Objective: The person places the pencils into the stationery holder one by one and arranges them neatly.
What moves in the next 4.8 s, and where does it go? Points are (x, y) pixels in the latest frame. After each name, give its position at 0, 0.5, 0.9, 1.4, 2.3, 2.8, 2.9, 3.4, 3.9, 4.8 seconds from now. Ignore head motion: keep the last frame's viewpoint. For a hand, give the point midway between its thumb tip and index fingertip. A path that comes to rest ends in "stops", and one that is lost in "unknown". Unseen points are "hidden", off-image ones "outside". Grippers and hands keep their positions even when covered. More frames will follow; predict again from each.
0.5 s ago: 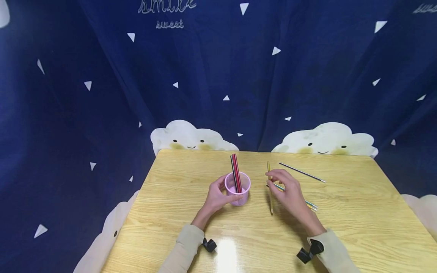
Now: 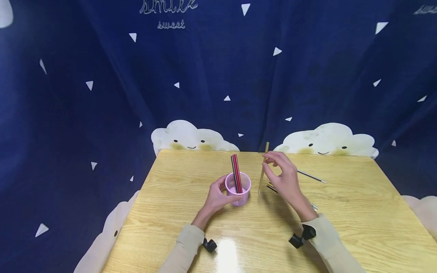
gold pencil: (263, 168) (246, 166) (243, 173) (240, 175) stops
black pencil: (291, 201) (291, 201) (291, 201) (291, 201) (291, 201) (288, 202) (288, 204) (288, 207) (285, 206) (278, 195)
right hand: (265, 160) (248, 158) (243, 164) (242, 170) (270, 188) (276, 197) (275, 198) (275, 200) (274, 199) (274, 183)

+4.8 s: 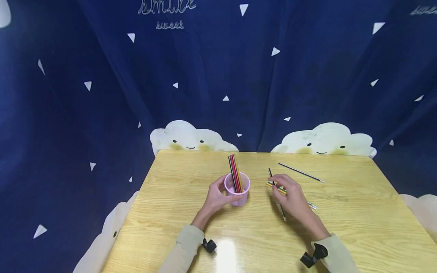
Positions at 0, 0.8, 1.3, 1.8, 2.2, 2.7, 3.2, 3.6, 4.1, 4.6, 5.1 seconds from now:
black pencil: (277, 194) (259, 162) (246, 165) (240, 175) (237, 176) stops
right hand: (273, 183) (260, 153) (247, 156) (239, 167) (236, 169) (235, 172) (244, 176) (255, 180) (270, 188) (277, 193) (273, 197)

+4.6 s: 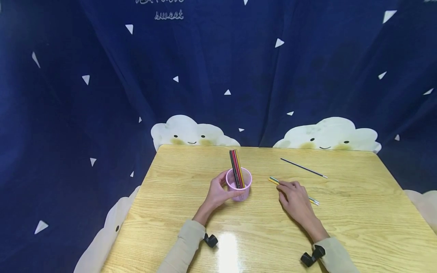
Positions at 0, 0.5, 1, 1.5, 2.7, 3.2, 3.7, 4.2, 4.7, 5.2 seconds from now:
yellow pencil: (293, 192) (290, 195) (283, 199) (279, 191) (263, 158) (250, 163) (242, 170) (239, 171) stops
right hand: (279, 189) (275, 192) (274, 194) (273, 183) (266, 153) (254, 155) (243, 161) (239, 166) (247, 168) (262, 173)

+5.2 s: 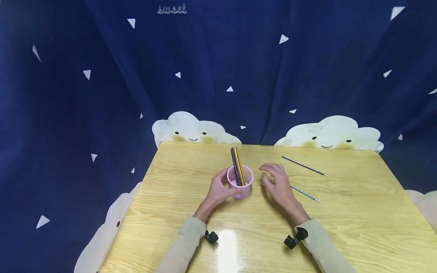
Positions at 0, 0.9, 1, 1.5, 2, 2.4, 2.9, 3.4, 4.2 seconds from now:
teal green pencil: (295, 188) (295, 188) (295, 188) (292, 194) (288, 195) (282, 189) (275, 174) (265, 158) (251, 161)
right hand: (263, 171) (283, 183) (283, 184) (283, 189) (281, 190) (277, 184) (273, 169) (267, 155) (254, 155)

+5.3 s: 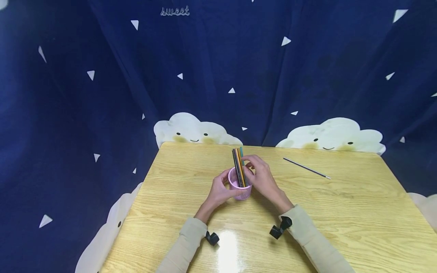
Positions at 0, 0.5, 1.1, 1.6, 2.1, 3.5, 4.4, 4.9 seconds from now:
dark blue pencil: (307, 168) (307, 168) (307, 168) (307, 168) (307, 168) (290, 179) (269, 159) (253, 161)
right hand: (245, 163) (254, 166) (273, 174) (285, 175) (291, 170) (286, 173) (272, 155) (256, 156)

